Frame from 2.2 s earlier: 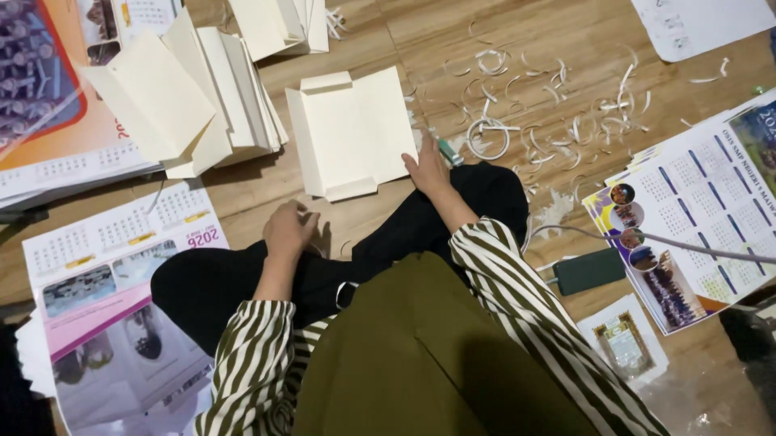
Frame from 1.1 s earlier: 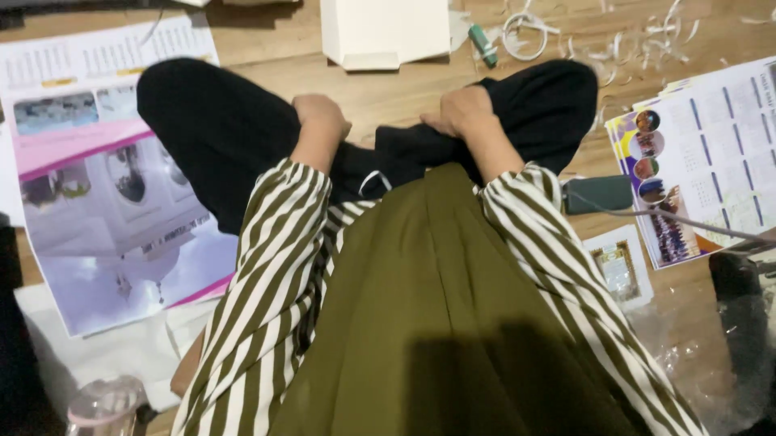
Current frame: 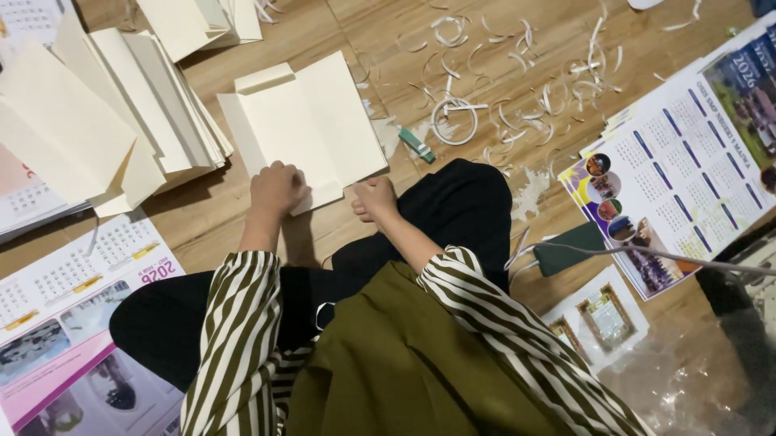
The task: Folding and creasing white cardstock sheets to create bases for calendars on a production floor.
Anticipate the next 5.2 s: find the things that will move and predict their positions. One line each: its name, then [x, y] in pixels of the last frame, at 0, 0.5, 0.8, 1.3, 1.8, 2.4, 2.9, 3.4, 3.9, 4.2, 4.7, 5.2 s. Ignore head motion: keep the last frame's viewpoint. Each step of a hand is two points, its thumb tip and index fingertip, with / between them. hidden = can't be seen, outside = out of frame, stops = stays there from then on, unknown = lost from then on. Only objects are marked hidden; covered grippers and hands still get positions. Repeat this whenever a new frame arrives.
cream cardstock sheet with flaps: [306, 131] [304, 126] [302, 128] [299, 136] [300, 140] [300, 140] [304, 151] [301, 150] [301, 156] [308, 160] [301, 154] [297, 157]
left hand: [303, 194]/[295, 181] [323, 198]/[317, 198] [322, 199]/[317, 195] [324, 207]/[299, 157] [323, 211]/[295, 145] [313, 210]/[295, 144] [298, 167]/[263, 105] [312, 198]/[286, 122] [312, 209]/[287, 125] stops
right hand: [356, 187]/[371, 183] [368, 170]/[373, 170] [366, 169]/[397, 157] [365, 178]/[392, 147] [358, 185]/[380, 163] [335, 203]/[331, 200] [336, 216]/[332, 214] [327, 202]/[320, 198] [323, 199]/[319, 198] [363, 167]/[369, 146] [341, 170]/[339, 152] [347, 167]/[347, 132]

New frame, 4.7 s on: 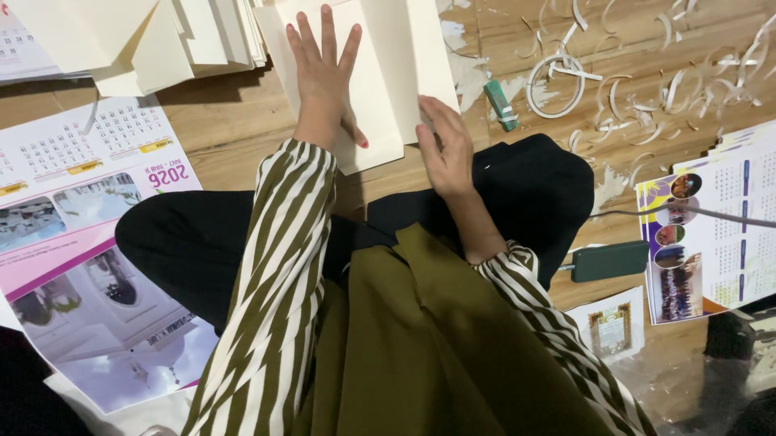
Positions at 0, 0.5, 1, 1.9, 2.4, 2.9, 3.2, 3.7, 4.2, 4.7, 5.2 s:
cream cardstock sheet with flaps: [367, 75] [360, 77] [361, 76] [350, 78] [350, 75] [348, 74] [350, 80] [351, 96] [348, 86] stops
left hand: [358, 141]/[356, 21] [360, 143]/[354, 24] [359, 145]/[356, 24] [357, 145]/[343, 40] [364, 117]/[344, 42] [359, 123]/[343, 41] [361, 132]/[338, 39] [342, 137]/[329, 55] [343, 141]/[325, 57] [345, 139]/[318, 79] [334, 124]/[312, 28]
right hand: [420, 125]/[423, 99] [422, 115]/[441, 73] [427, 110]/[451, 71] [395, 87]/[374, 72] [341, 55]/outside [346, 61]/[355, 7] [365, 104]/[370, 55] [391, 180]/[391, 132] [392, 184]/[396, 133] [340, 57]/outside [339, 59]/outside

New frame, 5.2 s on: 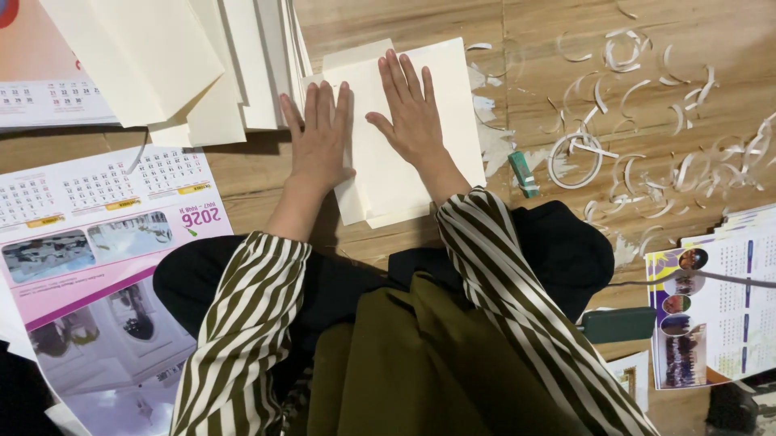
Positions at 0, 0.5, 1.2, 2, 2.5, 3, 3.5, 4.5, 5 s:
cream cardstock sheet with flaps: [370, 136] [370, 145] [373, 139] [341, 145] [344, 146] [346, 137] [346, 148] [347, 134] [345, 140]
cream cardstock sheet with flaps: [451, 115] [451, 115] [439, 158] [417, 157] [423, 162] [427, 154] [417, 142] [401, 160] [401, 160]
left hand: [352, 170]/[340, 84] [370, 180]/[364, 85] [352, 136]/[375, 102] [353, 193]/[362, 133] [355, 207]/[366, 136] [362, 206]/[370, 133] [361, 188]/[366, 136] [355, 170]/[365, 127] [358, 169]/[370, 129]
right hand: [363, 113]/[383, 61] [371, 134]/[387, 83] [372, 253]/[387, 207] [371, 245]/[383, 220] [382, 217]/[388, 215] [392, 192]/[393, 191] [394, 163]/[397, 166] [392, 73]/[399, 75] [390, 78]/[401, 83]

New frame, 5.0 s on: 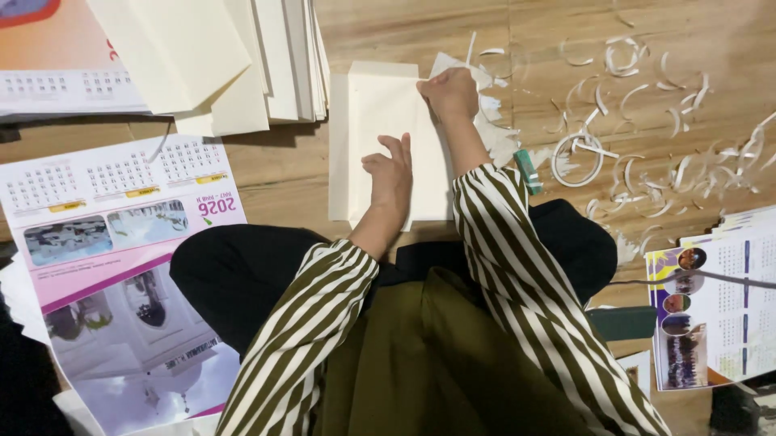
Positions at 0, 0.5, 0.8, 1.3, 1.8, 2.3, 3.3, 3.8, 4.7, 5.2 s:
cream cardstock sheet with flaps: [378, 143] [373, 132] [376, 140] [376, 145] [392, 131] [273, 90] [207, 103] stops
cream cardstock sheet with flaps: [434, 163] [434, 163] [434, 163] [434, 163] [434, 163] [430, 159] [401, 166] stops
left hand: [387, 172]/[401, 134] [376, 181]/[394, 125] [399, 206]/[362, 144] [397, 188]/[351, 154] [371, 162]/[338, 150] [229, 78]/[195, 70] [409, 239]/[405, 206] [403, 228]/[404, 200] [399, 217]/[395, 194] [371, 222]/[379, 187]
right hand: [423, 87]/[434, 93] [418, 189]/[422, 187] [420, 201]/[424, 202] [415, 205]/[416, 197] [443, 195]/[437, 186] [444, 196]/[446, 180] [450, 200]/[475, 170] [454, 199]/[474, 169] [411, 216]/[422, 205] [415, 215]/[423, 205]

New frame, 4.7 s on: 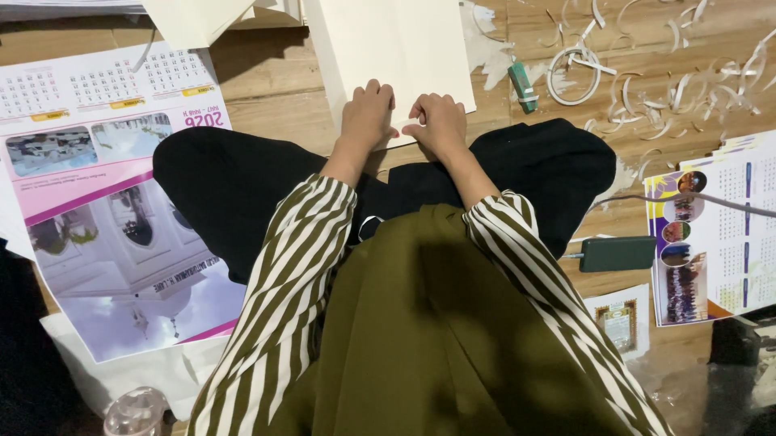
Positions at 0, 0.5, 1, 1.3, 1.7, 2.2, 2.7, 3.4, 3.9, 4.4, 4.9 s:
cream cardstock sheet with flaps: [390, 61] [393, 66] [402, 55] [402, 51] [404, 49] [402, 53] [402, 48] [400, 46] [406, 27] [402, 25] [400, 23]
left hand: [393, 135]/[388, 109] [363, 141]/[371, 101] [362, 70]/outside [365, 68]/outside [363, 62]/outside [359, 59]/outside [372, 89]/outside [377, 121]/[386, 9] [384, 128]/[391, 17] stops
right hand: [405, 134]/[416, 121] [409, 134]/[417, 122] [407, 137]/[421, 126] [406, 138]/[421, 127] [406, 136]/[420, 124] [404, 140]/[419, 127] [402, 135]/[421, 121] [399, 130]/[422, 113] outside/[414, 0] outside outside

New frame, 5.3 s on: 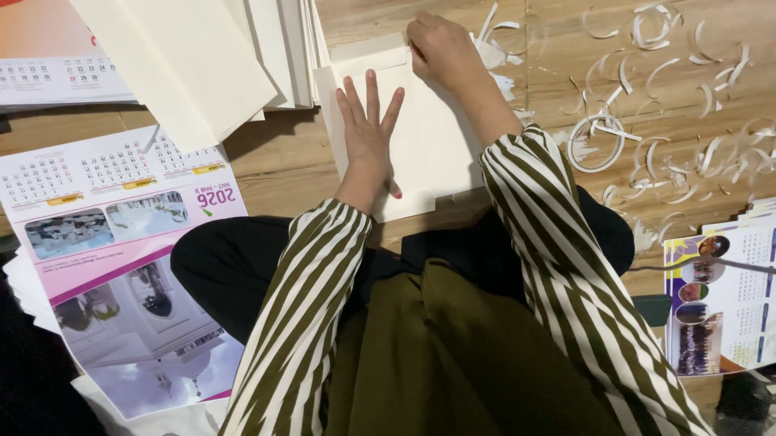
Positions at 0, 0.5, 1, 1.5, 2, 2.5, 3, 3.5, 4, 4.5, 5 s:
right hand: [417, 45]/[418, 44] [416, 45]/[417, 47] [432, 37]/[429, 35] [463, 162]/[463, 160] [440, 196]/[445, 196] [443, 194]/[443, 187] [446, 191]/[448, 190] [446, 194]/[446, 191] [442, 193]/[443, 190] [454, 189]/[455, 186] [453, 195]/[455, 192]

